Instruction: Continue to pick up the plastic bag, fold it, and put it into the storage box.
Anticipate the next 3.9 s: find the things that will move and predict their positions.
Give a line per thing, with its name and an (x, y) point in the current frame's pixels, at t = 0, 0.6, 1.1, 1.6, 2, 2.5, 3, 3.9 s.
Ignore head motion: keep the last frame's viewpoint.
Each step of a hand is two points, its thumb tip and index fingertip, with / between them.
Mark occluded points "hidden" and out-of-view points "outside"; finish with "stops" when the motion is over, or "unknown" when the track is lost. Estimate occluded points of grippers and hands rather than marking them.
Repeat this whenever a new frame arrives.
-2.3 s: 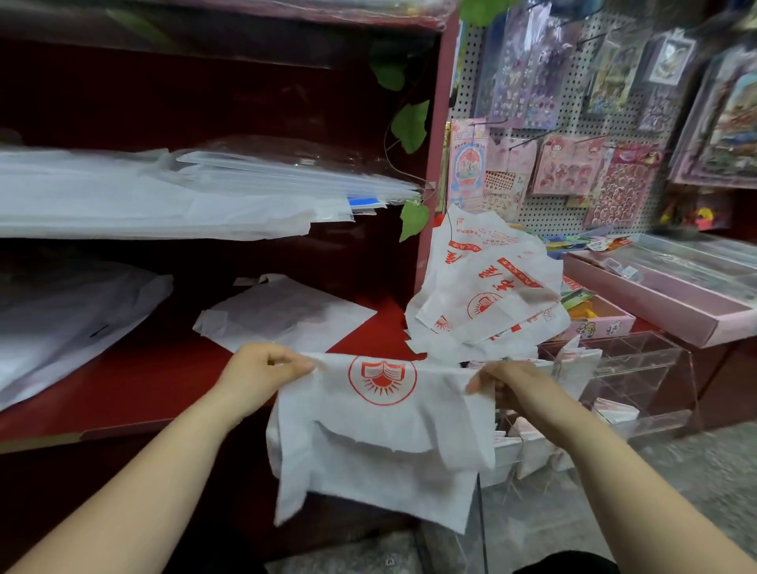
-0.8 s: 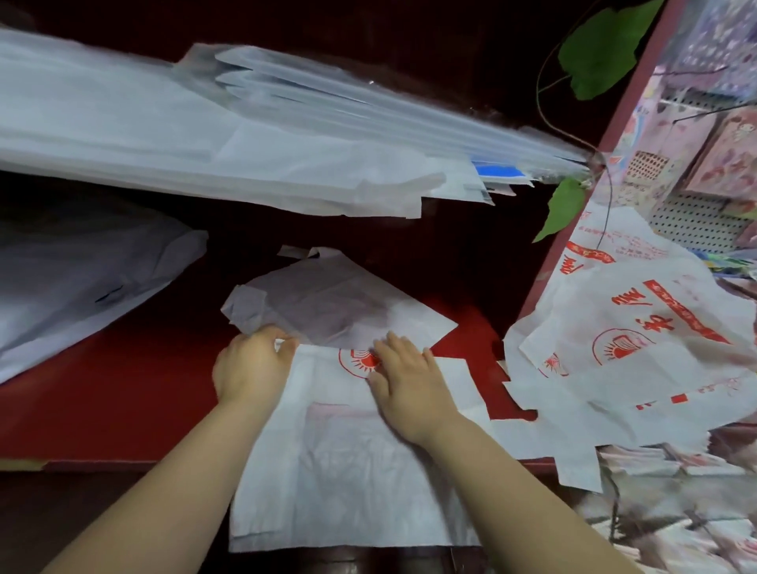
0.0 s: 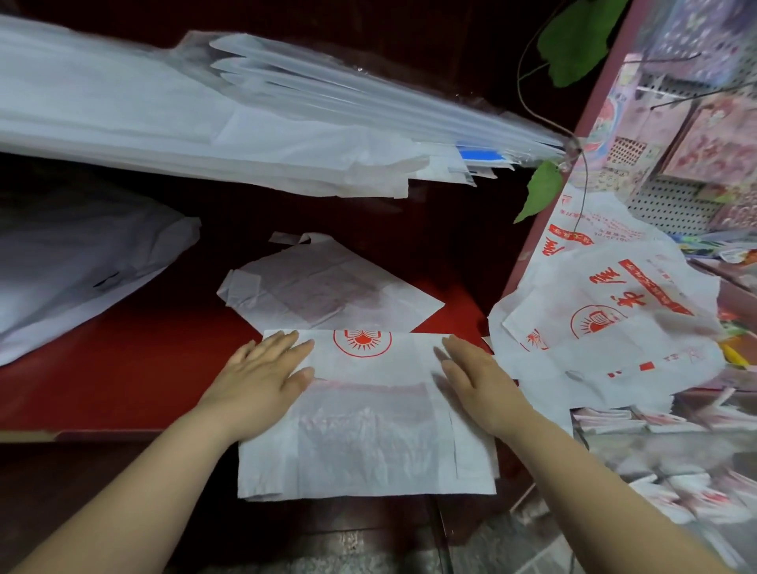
white plastic bag with red print: (367, 411) (363, 409) (364, 389) (362, 378) (352, 378) stops
left hand: (313, 356)/(315, 324) (273, 460)/(292, 393) (255, 402)/(275, 401) (239, 357)/(250, 380) (249, 353)/(221, 328) (264, 360)/(251, 330) (306, 351)/(298, 317) (306, 362)/(302, 326)
right hand: (438, 359)/(435, 338) (498, 486)/(455, 406) (487, 406)/(479, 426) (472, 365)/(473, 389) (465, 360)/(466, 381) (454, 342)/(455, 356) (448, 342)/(454, 356) (413, 363)/(415, 335)

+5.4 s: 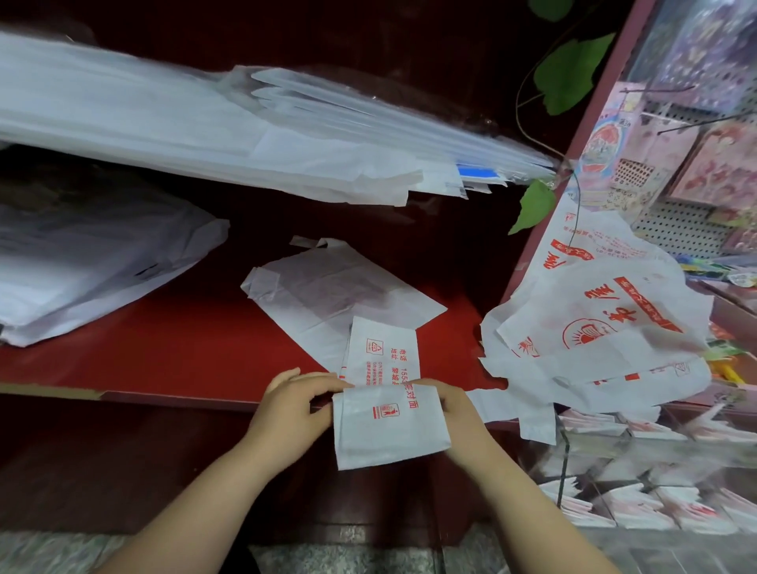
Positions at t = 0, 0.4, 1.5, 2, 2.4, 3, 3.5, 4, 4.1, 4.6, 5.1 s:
white plastic bag with red print: (386, 396) (387, 365) (376, 371) (388, 369) (382, 369) (388, 372) (387, 372) (397, 397) (404, 397) (573, 459) outside
left hand: (355, 394)/(363, 375) (343, 353)/(346, 350) (370, 417)/(378, 404) (369, 377)/(365, 378) (359, 355)/(342, 326) (384, 371)/(381, 332) (382, 373)/(378, 334) (404, 390)/(399, 337) (432, 436)/(414, 348) (517, 440)/(552, 455) (706, 456)/(717, 474)
right hand: (391, 408)/(388, 403) (423, 359)/(424, 364) (380, 419)/(392, 370) (421, 384)/(418, 388) (422, 359)/(422, 362) (434, 360)/(433, 342) (394, 389)/(391, 348) (427, 424)/(415, 405) (431, 405)/(412, 401) (543, 476)/(567, 493) (729, 508)/(748, 512)

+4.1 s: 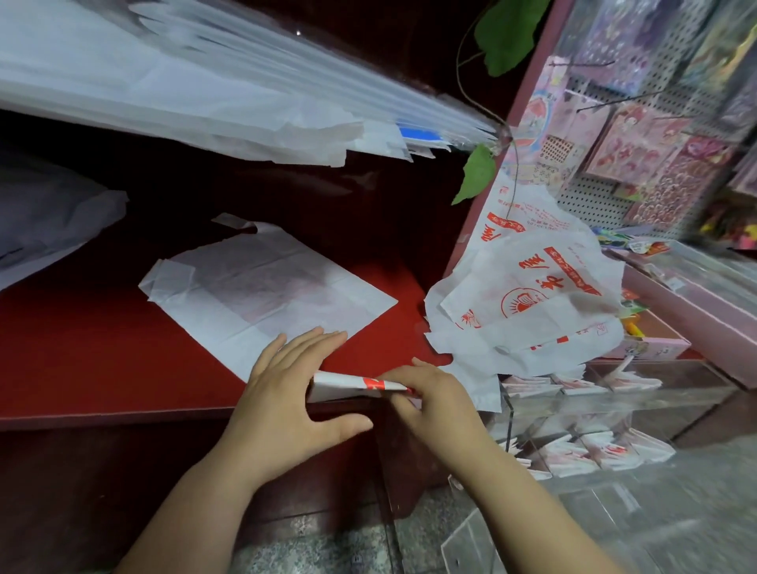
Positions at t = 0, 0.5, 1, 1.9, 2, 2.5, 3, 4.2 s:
white plastic bag with red print: (355, 386) (529, 430) (697, 436) (731, 414) (735, 407) (729, 431) (696, 450) (722, 459)
left hand: (388, 426)/(362, 330) (471, 415)/(506, 427) (628, 406)/(639, 422) (675, 387)/(675, 390) (682, 382)/(683, 386) (676, 407)/(678, 408) (657, 439)/(656, 431) (356, 400)/(358, 390)
right hand: (382, 389)/(362, 386) (496, 447)/(520, 461) (643, 448)/(659, 450) (696, 457)/(700, 433) (683, 463)/(680, 432) (684, 467)/(663, 433) (684, 482)/(673, 445) (595, 412)/(564, 400)

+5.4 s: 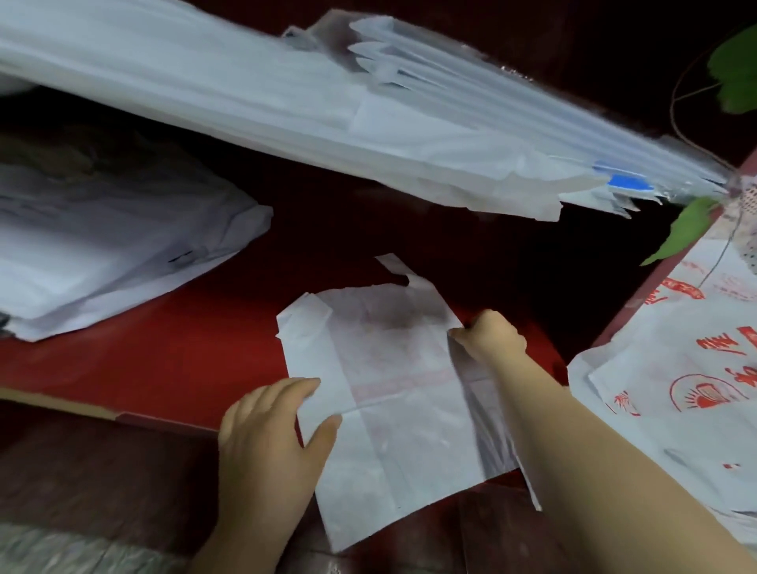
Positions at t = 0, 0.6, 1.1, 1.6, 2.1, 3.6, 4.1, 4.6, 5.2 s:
white plastic bag with red print: (390, 402) (428, 441) (548, 490) outside outside outside outside (504, 512) (421, 443)
left hand: (338, 414)/(326, 399) (358, 439)/(356, 422) (341, 434)/(348, 477) (457, 481)/(433, 447) (482, 524)/(500, 550) (622, 378)/(719, 533) (602, 438)/(678, 385) (416, 346)/(426, 356) (354, 319)/(356, 324)
right hand: (451, 326)/(468, 334) (480, 334)/(495, 350) (642, 355)/(660, 381) outside outside outside outside (678, 444)/(656, 408) (488, 357)/(493, 321)

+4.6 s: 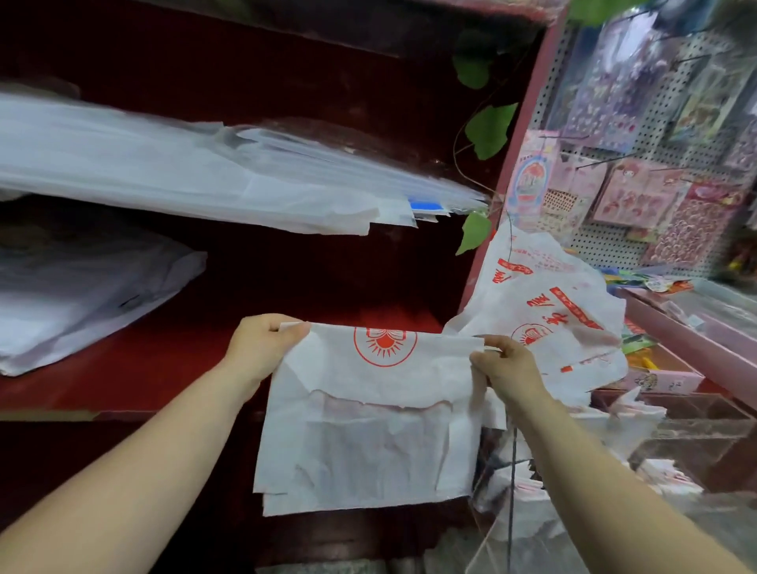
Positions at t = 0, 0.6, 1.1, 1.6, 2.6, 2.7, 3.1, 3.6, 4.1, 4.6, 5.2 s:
white plastic bag with red print: (373, 417) (336, 405) (337, 410) (334, 389) (340, 383) (339, 384) (338, 379) (322, 384) stops
left hand: (306, 325)/(312, 329) (275, 324)/(279, 329) (282, 328)/(273, 319) (294, 435)/(274, 380) (266, 391)/(286, 396) (260, 378)/(272, 387) (246, 354)/(252, 359) (234, 354)/(232, 345) (255, 358)/(239, 337) (293, 366)/(287, 337) (292, 367)/(288, 336)
right hand: (476, 357)/(467, 341) (378, 335)/(381, 310) (361, 358)/(370, 336) (369, 339)/(375, 320) (442, 397)/(421, 393) (437, 388)/(423, 393) (418, 356)/(418, 370) (402, 357)/(401, 364) (407, 363)/(409, 353) (397, 362)/(400, 350) (337, 370)/(344, 347)

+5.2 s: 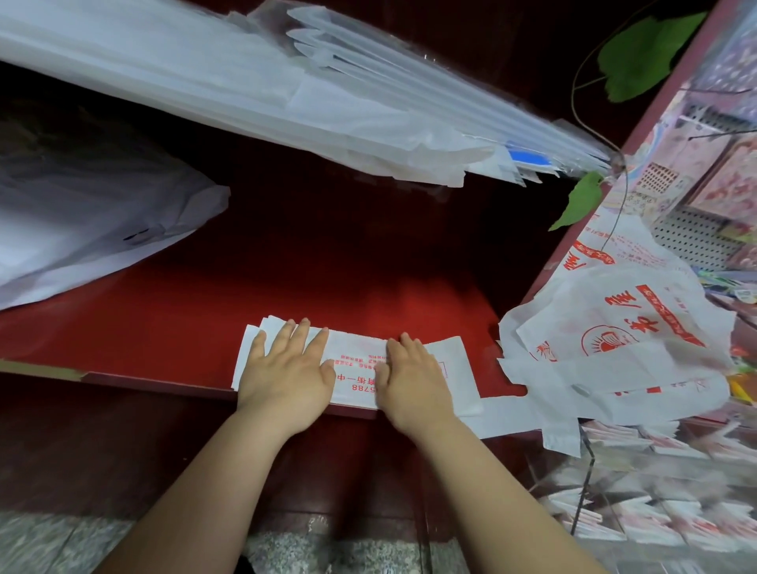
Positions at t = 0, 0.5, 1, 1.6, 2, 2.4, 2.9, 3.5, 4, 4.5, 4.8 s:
white plastic bag with red print: (355, 369) (362, 369) (340, 352) (349, 357) (357, 372) (362, 388) (371, 376) (364, 362) (369, 362) (388, 361) (388, 361)
left hand: (327, 345)/(324, 305) (309, 324)/(278, 302) (271, 390)/(278, 325) (308, 413)/(321, 413) (318, 444)/(337, 406) (337, 427)/(345, 376) (323, 368)/(328, 377) (338, 370)/(331, 351) (338, 387)/(339, 367) (353, 378)/(364, 365) (356, 379)/(358, 357)
right hand: (379, 354)/(387, 326) (414, 401)/(414, 412) (418, 363)/(403, 349) (338, 433)/(342, 388) (375, 409)/(358, 390) (379, 404)/(363, 387) (401, 366)/(386, 369) (398, 360)/(402, 358) (414, 328)/(424, 316) (389, 308)/(390, 306) (403, 309)/(390, 317)

